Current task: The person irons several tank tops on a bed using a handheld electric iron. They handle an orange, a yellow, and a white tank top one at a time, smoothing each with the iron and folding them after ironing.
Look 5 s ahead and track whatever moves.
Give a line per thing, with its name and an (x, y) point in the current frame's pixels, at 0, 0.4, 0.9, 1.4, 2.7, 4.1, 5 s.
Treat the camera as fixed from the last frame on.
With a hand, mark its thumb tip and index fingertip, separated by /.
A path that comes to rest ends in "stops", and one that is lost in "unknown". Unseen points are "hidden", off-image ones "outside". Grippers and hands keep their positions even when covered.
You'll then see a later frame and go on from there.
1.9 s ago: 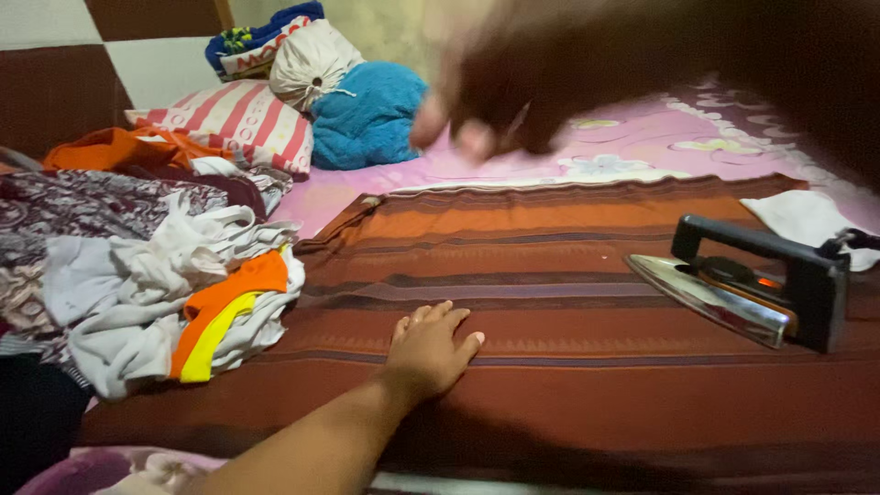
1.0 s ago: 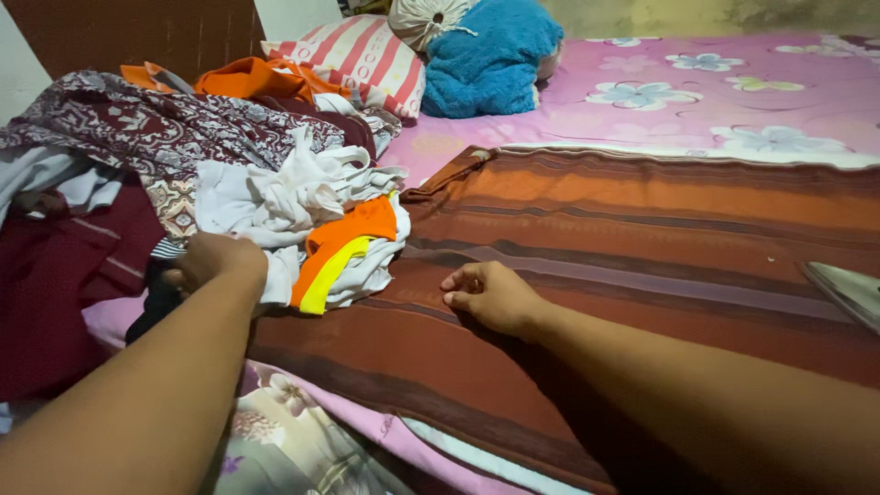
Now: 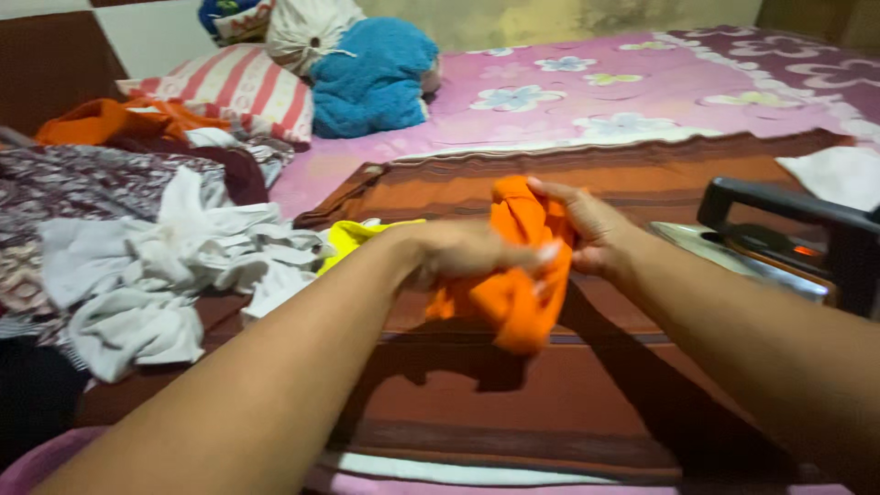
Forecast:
orange tank top: (523, 268) (469, 299) (510, 287) (566, 262) (514, 191) (536, 242) (542, 244)
left hand: (544, 254)/(538, 278) (487, 257)/(464, 258) (548, 235)/(535, 232) (578, 160)/(569, 180) (449, 120)/(482, 117) (441, 265)/(408, 250) (480, 285)/(450, 299)
right hand: (533, 182)/(509, 197) (562, 265)/(555, 268) (553, 244)/(545, 243) (626, 165)/(609, 174) (578, 179)/(558, 179) (648, 237)/(638, 232) (611, 287)/(616, 293)

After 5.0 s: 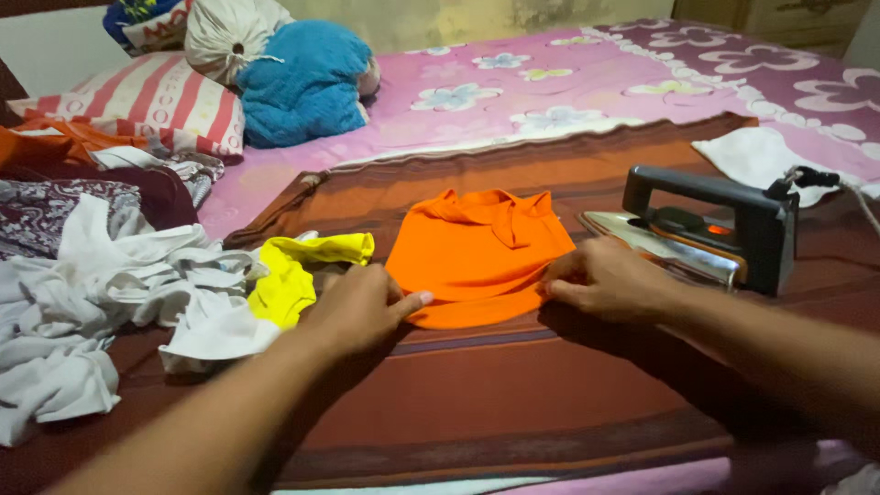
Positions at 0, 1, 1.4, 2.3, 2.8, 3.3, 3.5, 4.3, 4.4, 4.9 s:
orange tank top: (478, 257) (466, 261) (479, 261) (500, 253) (466, 50) (480, 265) (489, 295) (432, 279) stops
electric iron: (701, 234) (701, 234) (701, 234) (701, 234) (701, 234) (701, 234) (701, 234) (554, 293) (535, 293) (527, 261)
left hand: (421, 303)/(391, 319) (378, 299)/(379, 285) (391, 299)/(389, 283) (355, 266)/(385, 261) (338, 59)/(334, 59) (358, 316)/(373, 325) (366, 340)/(359, 346) (390, 280)/(384, 290) stops
right hand: (553, 294)/(560, 299) (514, 287)/(548, 252) (489, 259)/(474, 254) (642, 259)/(644, 264) outside/(592, 9) (620, 287)/(601, 302) (644, 331)/(629, 323) (498, 283)/(532, 253) (491, 277)/(522, 256) (499, 268)/(533, 244)

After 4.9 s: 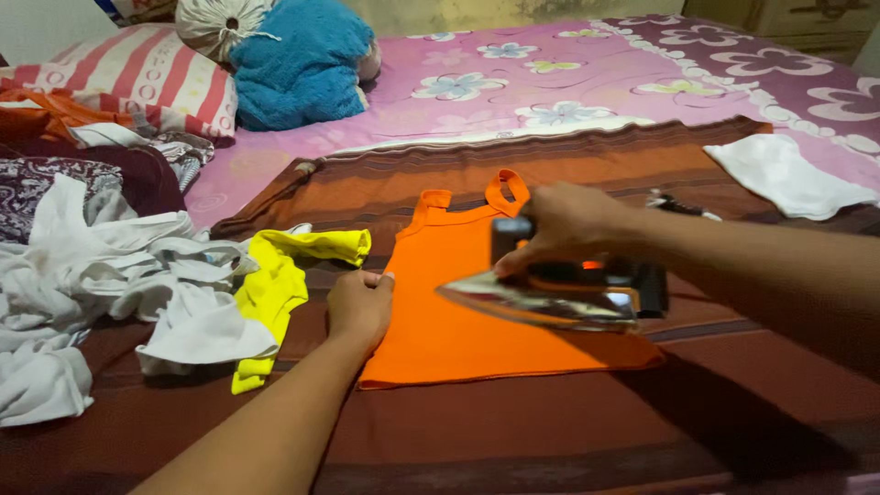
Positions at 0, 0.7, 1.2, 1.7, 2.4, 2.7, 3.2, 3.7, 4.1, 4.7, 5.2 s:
orange tank top: (461, 309) (461, 309) (461, 309) (461, 309) (461, 309) (461, 309) (502, 289) (525, 158) (519, 295) (497, 318) (486, 313)
electric iron: (564, 282) (476, 257) (524, 393) (704, 315) (755, 254) (794, 227) (794, 227) (794, 227) (794, 227) (731, 264) (736, 236)
left hand: (392, 275)/(385, 288) (404, 284)/(392, 288) (361, 272)/(352, 281) (464, 281)/(450, 270) (419, 278)/(399, 256) (398, 275)/(364, 264) (395, 230)/(400, 229) (359, 187)/(363, 202) (398, 278)/(381, 278) (376, 303)/(360, 318) (428, 251)/(392, 258)
right hand: (508, 271)/(543, 246) (443, 246)/(482, 217) (435, 322)/(464, 293) (541, 255)/(586, 232) (653, 214)/(705, 181) (558, 233)/(575, 229) (564, 197)/(572, 204) (610, 157)/(593, 156) (586, 278)/(593, 269) (650, 200)/(687, 197) (485, 252)/(485, 244)

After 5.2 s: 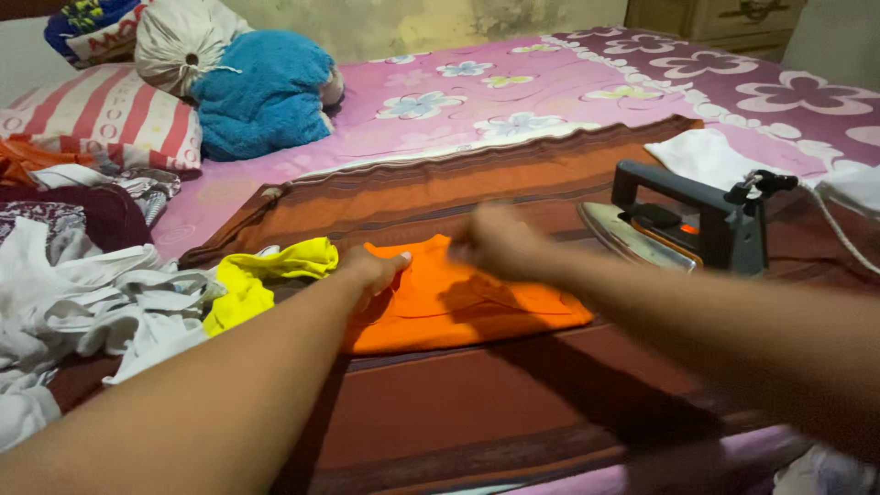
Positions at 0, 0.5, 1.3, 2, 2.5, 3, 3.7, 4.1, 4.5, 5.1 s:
orange tank top: (454, 302) (469, 262) (479, 284) (479, 284) (479, 284) (474, 274) (457, 288) (413, 301) (398, 309) (398, 309)
electric iron: (681, 223) (681, 223) (633, 214) (505, 263) (639, 234) (663, 214) (663, 214) (663, 214) (651, 235) (448, 284)
left hand: (409, 257)/(376, 266) (396, 240)/(388, 246) (399, 302)/(371, 310) (409, 325)/(389, 318) (492, 287)/(454, 258) (481, 291)/(442, 262) (412, 245)/(424, 252) (384, 254)/(405, 265) (389, 271)/(382, 280) (373, 300)/(363, 299)
right hand: (461, 253)/(461, 245) (438, 315)/(443, 318) (572, 163)/(600, 176) (448, 233)/(466, 224) (581, 199)/(603, 198) (520, 265)/(527, 248) (507, 221)/(501, 223) (409, 276)/(403, 254) (612, 192)/(641, 178) (415, 261)/(448, 237)

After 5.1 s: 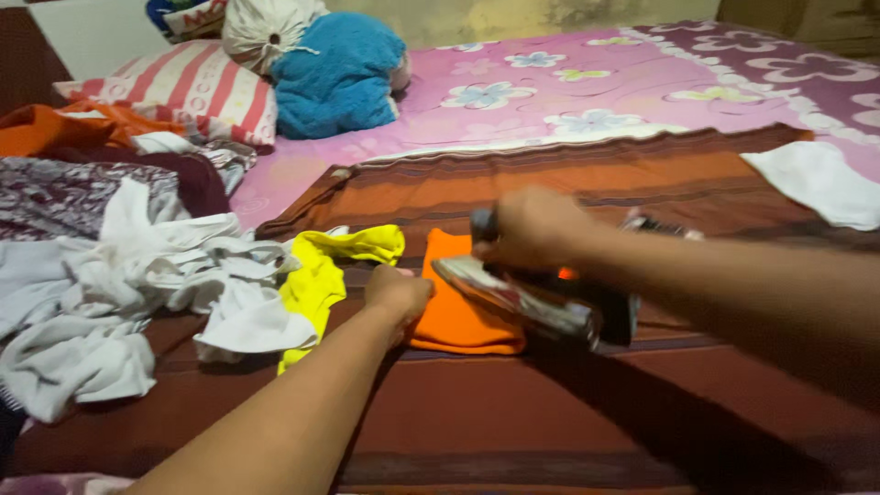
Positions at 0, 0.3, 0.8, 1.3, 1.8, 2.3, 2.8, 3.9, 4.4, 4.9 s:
orange tank top: (461, 309) (461, 309) (461, 309) (461, 309) (475, 276) (566, 272) (555, 289) (529, 308) (570, 276) (694, 170)
electric iron: (539, 286) (527, 276) (495, 328) (629, 300) (799, 266) (799, 266) (703, 234) (599, 287) (762, 260) (830, 228)
left hand: (431, 290)/(420, 288) (437, 302)/(421, 289) (378, 251)/(388, 258) (487, 273)/(472, 285) (522, 311)/(503, 298) (489, 216)/(486, 238) (480, 278)/(464, 288) (443, 273)/(443, 284) (503, 248)/(492, 258) (626, 120)/(650, 149)
right hand: (482, 256)/(516, 235) (480, 232)/(509, 220) (439, 316)/(471, 277) (559, 276)/(583, 256) (596, 283)/(572, 223) (637, 214)/(626, 207) (630, 195)/(652, 192) (524, 266)/(554, 234) (656, 203)/(696, 186) (696, 120)/(669, 137)

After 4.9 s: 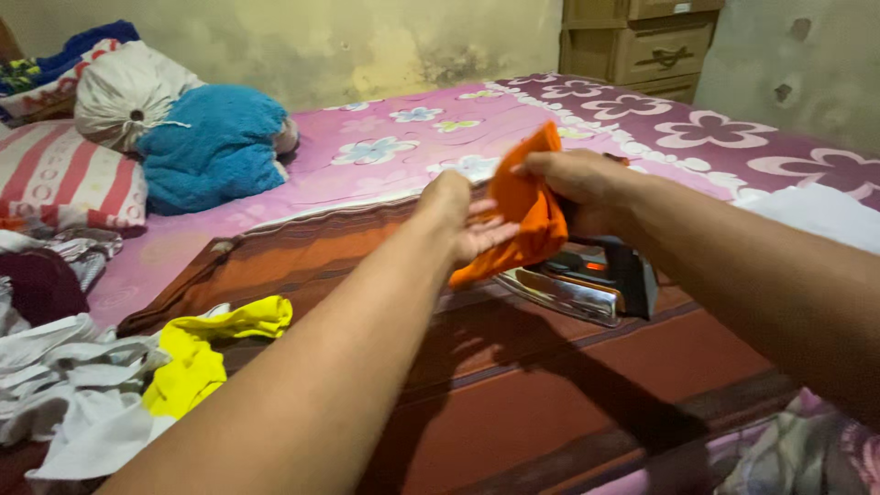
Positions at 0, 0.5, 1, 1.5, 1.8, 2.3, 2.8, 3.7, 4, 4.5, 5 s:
orange tank top: (523, 213) (517, 192) (616, 138) (686, 101) (678, 168) (695, 135) (709, 125) (680, 133) (709, 202) stops
yellow tank top: (197, 355) (197, 355) (197, 355) (197, 355) (197, 355) (197, 355) (197, 355) (197, 355) (197, 355) (197, 355) (276, 329)
left hand: (467, 172)/(496, 194) (467, 184)/(488, 175) (497, 183)/(504, 185) (476, 230)/(483, 235) (462, 247)/(468, 253) (483, 259)/(489, 264) (519, 284)/(493, 267) (530, 278)/(505, 260) (532, 281)/(508, 262) (429, 300)/(431, 293) (263, 344)/(244, 333)
right hand: (517, 171)/(502, 185) (547, 157)/(541, 205) (652, 78)/(633, 86) (757, 129)/(755, 127) (734, 200)/(732, 186) (695, 147)/(699, 149) (736, 81)/(738, 85) (718, 85)/(718, 85) (710, 89)/(709, 87) (517, 167)/(514, 171) (359, 338)/(360, 355)

